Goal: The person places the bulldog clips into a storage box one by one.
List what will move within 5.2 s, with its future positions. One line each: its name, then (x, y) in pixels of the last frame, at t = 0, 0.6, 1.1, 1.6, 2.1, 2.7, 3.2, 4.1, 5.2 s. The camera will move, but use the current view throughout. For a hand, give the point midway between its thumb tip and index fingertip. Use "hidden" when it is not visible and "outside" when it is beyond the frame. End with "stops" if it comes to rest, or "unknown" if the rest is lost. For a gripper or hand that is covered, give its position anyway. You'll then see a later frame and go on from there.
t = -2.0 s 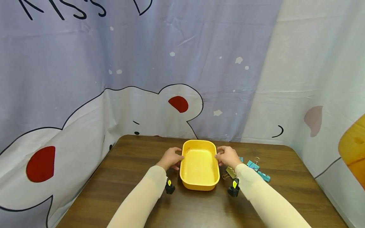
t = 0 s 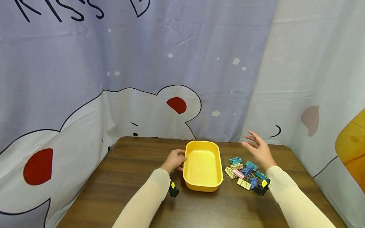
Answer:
teal bulldog clip: (252, 165) (252, 165) (252, 165) (252, 165) (252, 165) (252, 165) (254, 164) (251, 156) (236, 151)
right hand: (245, 136) (259, 142) (258, 147) (255, 149) (256, 151) (256, 151) (256, 150) (254, 144) (237, 138)

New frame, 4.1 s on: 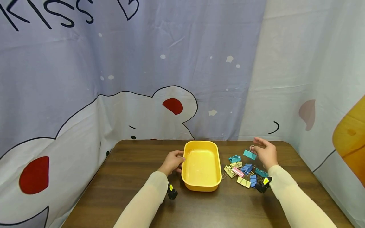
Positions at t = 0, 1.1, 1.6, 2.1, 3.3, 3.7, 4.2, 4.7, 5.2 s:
teal bulldog clip: (250, 155) (234, 150) (224, 151) (216, 153) (210, 155) (207, 161) stops
right hand: (252, 142) (235, 137) (228, 134) (220, 135) (210, 138) (215, 136) (227, 133) (246, 134) (261, 141)

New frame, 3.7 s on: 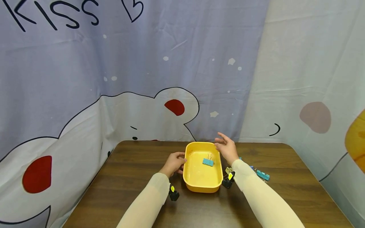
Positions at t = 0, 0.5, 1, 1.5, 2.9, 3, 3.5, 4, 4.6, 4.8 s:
right hand: (216, 137) (229, 134) (247, 135) (262, 143) (263, 163) (263, 163) (262, 167) (264, 166) (267, 162) (267, 160)

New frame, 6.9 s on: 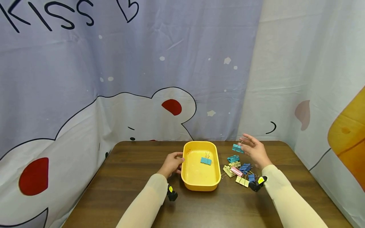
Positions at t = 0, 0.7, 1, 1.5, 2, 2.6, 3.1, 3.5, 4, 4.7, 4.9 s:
teal bulldog clip: (238, 149) (220, 146) (215, 147) (211, 149) (207, 175) stops
right hand: (240, 139) (222, 137) (217, 138) (213, 140) (213, 139) (232, 137) (242, 140) (245, 147) (248, 153) (250, 157) (252, 157)

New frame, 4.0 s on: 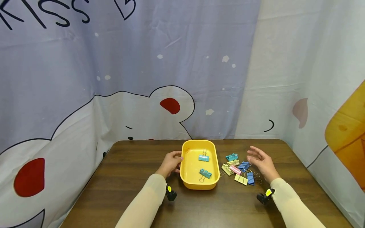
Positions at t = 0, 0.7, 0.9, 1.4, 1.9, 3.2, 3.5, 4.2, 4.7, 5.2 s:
blue bulldog clip: (244, 166) (244, 166) (244, 166) (244, 166) (244, 166) (241, 156) (243, 154) (238, 148) (233, 145) (224, 144)
right hand: (247, 151) (249, 155) (250, 155) (250, 156) (249, 157) (248, 147) (250, 145) (246, 138) (241, 136) (230, 135)

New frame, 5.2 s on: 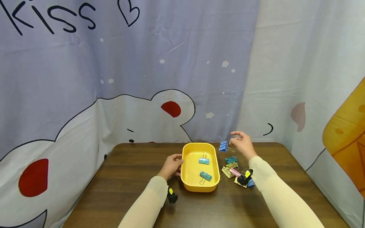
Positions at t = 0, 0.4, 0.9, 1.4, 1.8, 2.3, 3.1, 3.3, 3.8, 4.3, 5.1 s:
blue bulldog clip: (224, 146) (215, 149) (208, 153) (203, 156) (210, 160) (200, 167) stops
right hand: (230, 137) (221, 139) (212, 142) (207, 145) (207, 146) (218, 134) (232, 136) (235, 138) (238, 143) (236, 148) (234, 154)

